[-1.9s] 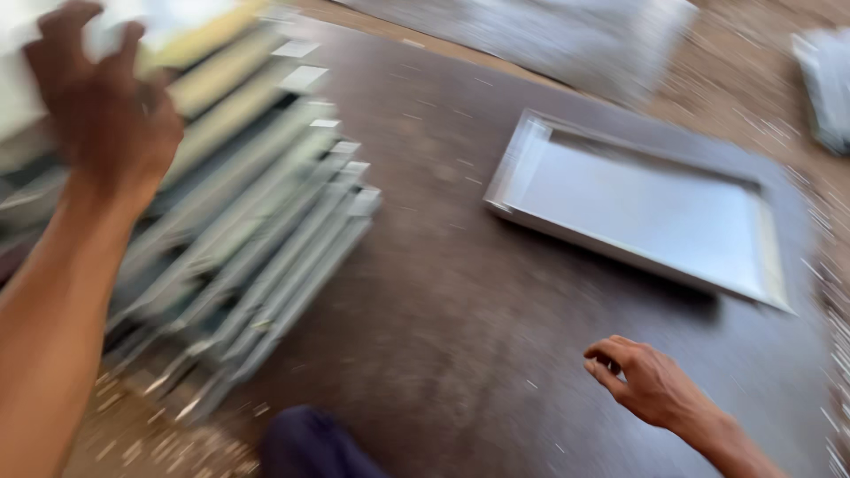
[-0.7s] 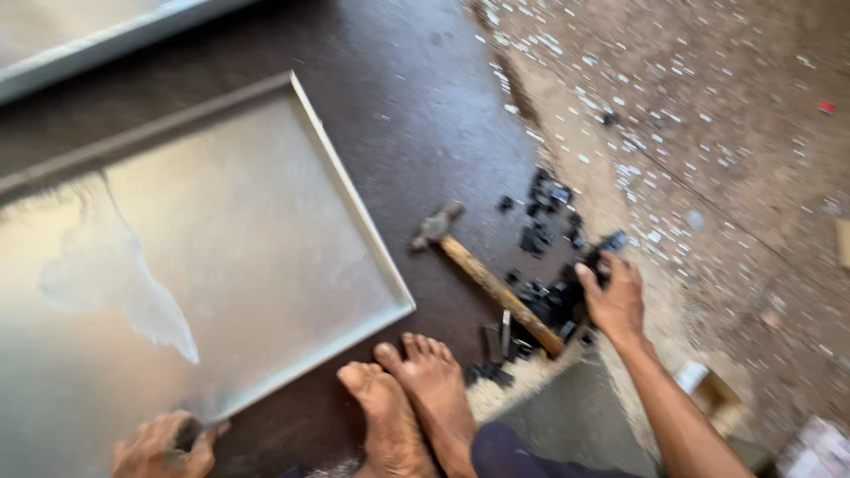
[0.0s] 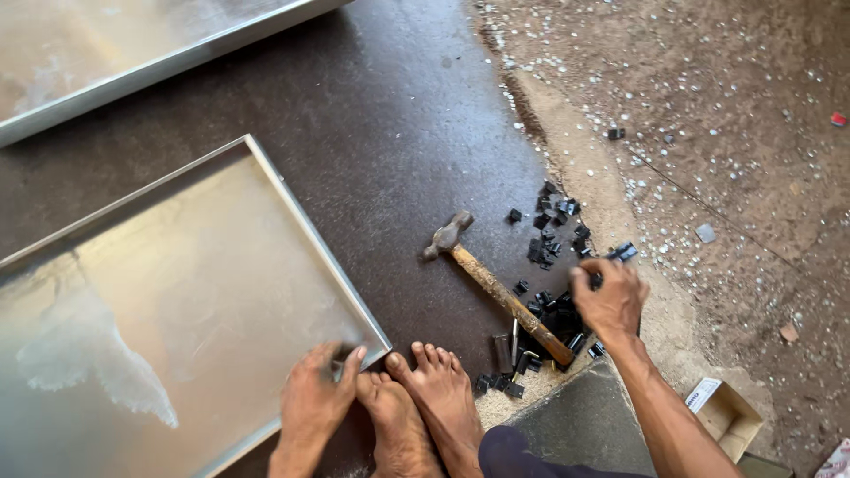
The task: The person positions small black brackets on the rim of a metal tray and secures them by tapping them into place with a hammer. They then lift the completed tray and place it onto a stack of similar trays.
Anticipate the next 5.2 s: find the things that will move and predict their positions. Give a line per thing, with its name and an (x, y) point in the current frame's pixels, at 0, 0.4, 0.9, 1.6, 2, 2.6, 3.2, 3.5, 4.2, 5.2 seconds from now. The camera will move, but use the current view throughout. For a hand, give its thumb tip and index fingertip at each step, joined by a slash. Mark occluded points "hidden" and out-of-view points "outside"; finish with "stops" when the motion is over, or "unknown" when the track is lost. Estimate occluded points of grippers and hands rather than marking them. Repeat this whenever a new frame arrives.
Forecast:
shallow metal tray: (139, 345) (155, 337) (163, 329) (150, 360) (150, 360) (150, 360) (162, 328) (148, 347) stops
wooden-handled hammer: (495, 288) (495, 288) (495, 288) (495, 288) (495, 288) (495, 288) (495, 288) (495, 288) (338, 215) (306, 189)
black latch bracket with brass pin: hidden hidden hidden (400, 285) (251, 343) (190, 180) (168, 152) (175, 154) (193, 181) (184, 183)
left hand: (363, 350)/(349, 352) (388, 334)/(378, 334) (428, 334)/(395, 337) (405, 296)/(399, 280) (268, 359)/(253, 333) (253, 208)/(246, 195) (265, 193)/(251, 182) (269, 191)/(258, 184) (279, 197)/(263, 198) (270, 202)/(258, 195)
right hand: (571, 269)/(586, 259) (577, 217)/(585, 223) (597, 287)/(613, 283) (523, 257)/(539, 251) (520, 238)/(527, 234) (309, 173)/(307, 167) (287, 190)/(302, 189) (323, 210)/(331, 188) (406, 251)/(424, 261) (390, 223)/(413, 245)

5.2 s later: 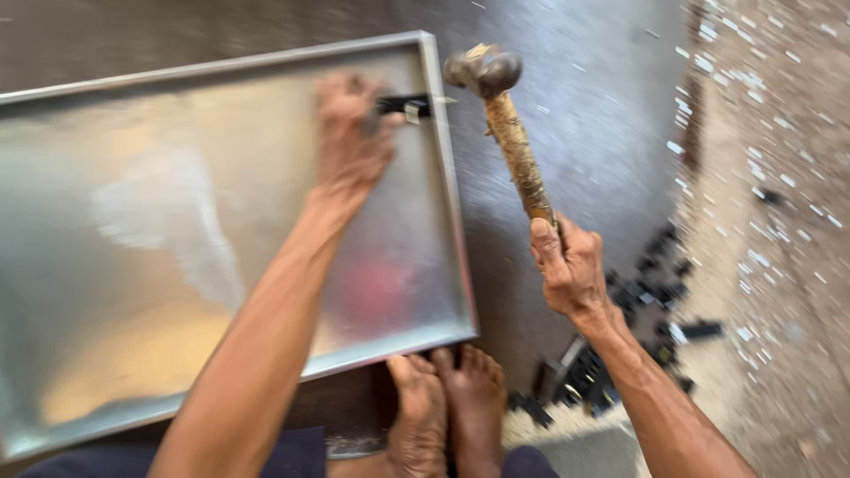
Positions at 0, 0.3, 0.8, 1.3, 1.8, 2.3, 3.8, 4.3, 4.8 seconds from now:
wooden-handled hammer: (523, 173) (654, 208) (598, 257) (801, 208) (534, 207) (602, 295) (848, 201) (633, 303) (629, 337)
black latch bracket with brass pin: (402, 108) (435, 132) (435, 132) (435, 132) (435, 132) (435, 132) (435, 132) (461, 96) (445, 109)
thin steel punch: (568, 358) (530, 290) (416, 86) (435, 90) (414, 90) (542, 286) stops
thick dark metal cylinder punch: (546, 381) (546, 381) (546, 381) (546, 381) (546, 381) hidden (445, 82) (668, 256) (668, 256)
left hand: (408, 127)/(400, 114) (548, 351)/(562, 346) (456, 115)/(458, 106) (439, 98)/(439, 84) (437, 104)/(444, 95) (535, 388)/(546, 385) (440, 95)/(438, 71) (465, 118)/(459, 88) (386, 258)/(383, 248)
right hand: (545, 226)/(547, 255) (645, 268)/(628, 293) (604, 307)/(594, 334) (656, 254)/(614, 269) (555, 253)/(557, 283) (606, 333)/(605, 362) (651, 190)/(609, 209) (607, 339)/(620, 344) (700, 237)/(704, 229)

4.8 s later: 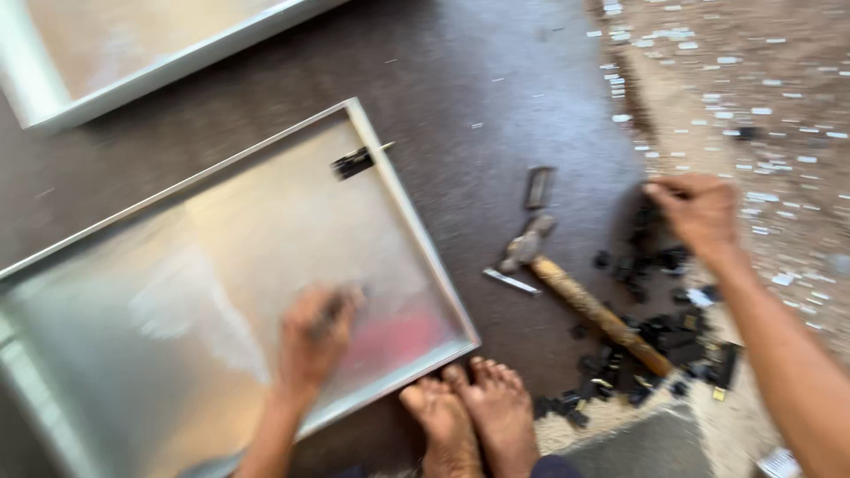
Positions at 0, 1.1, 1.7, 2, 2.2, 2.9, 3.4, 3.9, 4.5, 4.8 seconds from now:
shallow metal tray: (226, 305) (229, 347) (238, 307) stops
wooden-handled hammer: (584, 303) (584, 303) (524, 270) (408, 222) (404, 213) (412, 193) (439, 185) (457, 199) (419, 208) (425, 212)
left hand: (353, 298)/(347, 290) (368, 412)/(346, 422) (314, 206)/(287, 183) (360, 163)/(320, 110) (367, 160)/(324, 101) (363, 155)/(324, 106) (364, 157)/(319, 111) (367, 161)/(314, 90) stops
right hand: (651, 190)/(655, 181) (512, 281)/(502, 260) (566, 310)/(572, 300) (485, 271)/(491, 288) (476, 265)/(488, 281) (471, 259)/(484, 281) (483, 257)/(494, 274) (478, 254)/(491, 276) (470, 249)/(478, 272) (463, 249)/(483, 283)

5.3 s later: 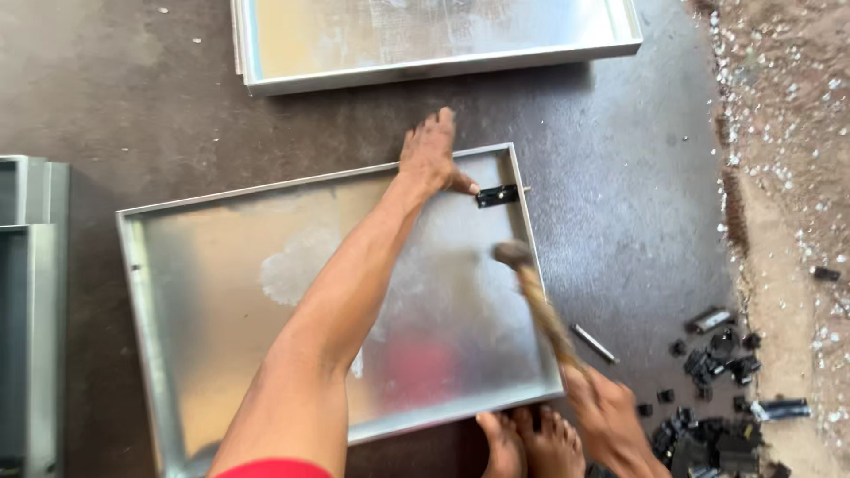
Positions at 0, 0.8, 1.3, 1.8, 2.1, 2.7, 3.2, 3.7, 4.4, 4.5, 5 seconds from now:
shallow metal tray: (339, 312) (339, 312) (248, 408) outside (294, 331) (326, 218) (301, 232) stops
wooden-handled hammer: (547, 321) (599, 319) stops
black latch bracket with brass pin: hidden hidden hidden hidden hidden hidden (505, 298) (418, 299) (459, 289) (461, 290) (478, 281)
left hand: (472, 193)/(447, 116) (444, 177)/(421, 160) (465, 369)/(432, 343) outside (280, 411)/(277, 377) (441, 335)/(421, 330) (503, 312)/(503, 281) (406, 309)/(401, 277) (450, 295)/(454, 279) (453, 298)/(456, 280) (465, 289)/(463, 271)
right hand: (566, 373)/(566, 369) (562, 333)/(560, 313) (521, 358)/(525, 336) (491, 397)/(530, 376) (409, 400)/(410, 387) (689, 435)/(694, 424) (690, 328)/(699, 324) (687, 323)/(691, 319) (494, 281)/(495, 272) (495, 286)/(499, 282) (493, 299)/(502, 298)

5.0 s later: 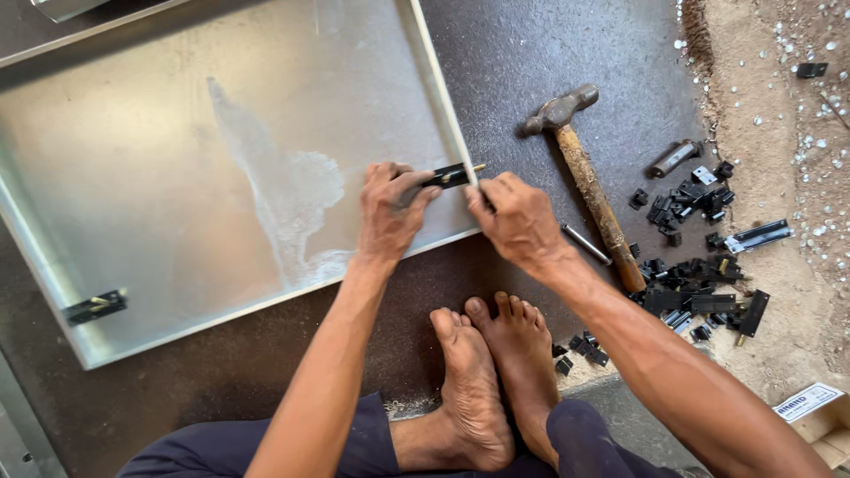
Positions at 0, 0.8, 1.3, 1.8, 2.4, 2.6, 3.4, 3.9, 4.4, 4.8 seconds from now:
wooden-handled hammer: (591, 193) (550, 230) (534, 223) (613, 226) (625, 235) outside (622, 311) (579, 277) (801, 261) outside
black latch bracket with brass pin: (445, 177) (455, 178) (457, 178) (477, 174) stops
thin steel punch: (586, 244) (586, 244) (586, 244) (564, 255) (474, 148) (481, 154) (660, 228) stops
thick dark metal cylinder punch: (673, 158) (673, 158) (673, 158) (673, 158) (673, 158) (673, 158) (558, 162) (480, 165) (480, 150) (479, 147)
left hand: (436, 189)/(429, 171) (446, 190)/(437, 183) (448, 187)/(438, 183) (530, 256)/(552, 237) (470, 155)/(478, 136) (474, 156)/(478, 137) (682, 171)/(671, 158) (471, 166)/(481, 138) (466, 159)/(479, 141) (463, 158)/(479, 137)
right hand: (467, 193)/(478, 193) (569, 273)/(567, 285) (542, 258)/(548, 269) (621, 269)/(621, 297) (648, 294)/(635, 314) (748, 296)/(701, 284) (632, 352)/(628, 354) (607, 329)/(594, 330) (688, 297)/(628, 298) (772, 312)/(706, 286)

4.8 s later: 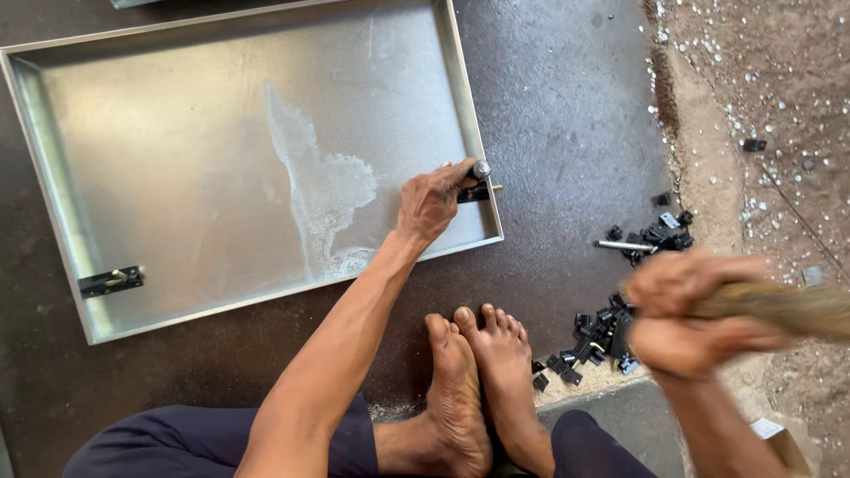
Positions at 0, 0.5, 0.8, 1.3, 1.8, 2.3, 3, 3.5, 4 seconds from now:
shallow metal tray: (259, 159) (259, 159) (259, 159) (259, 159) (270, 162) (289, 173) (279, 192) (267, 179) (274, 179)
wooden-handled hammer: (784, 308) (569, 325) (585, 356) (585, 356) (585, 356) (585, 356) (546, 288) (534, 273) (521, 263)
black latch bracket with brass pin: (471, 194) (471, 194) (471, 194) (496, 202) (479, 182) stops
thick dark metal cylinder punch: (478, 171) (506, 206) (531, 209) (583, 214) stops
left hand: (461, 181)/(477, 164) (498, 227)/(482, 197) (555, 298)/(550, 273) (481, 213)/(481, 196) (440, 267)/(431, 261) (456, 250)/(441, 241) (441, 265)/(435, 256) stops
right hand: (712, 315)/(662, 296) (588, 368)/(593, 378) (678, 257)/(676, 254) (674, 218)/(676, 214) (575, 263)/(566, 255) (517, 265)/(524, 237) (557, 334)/(549, 343) (542, 316)/(542, 342) (534, 312)/(538, 334)

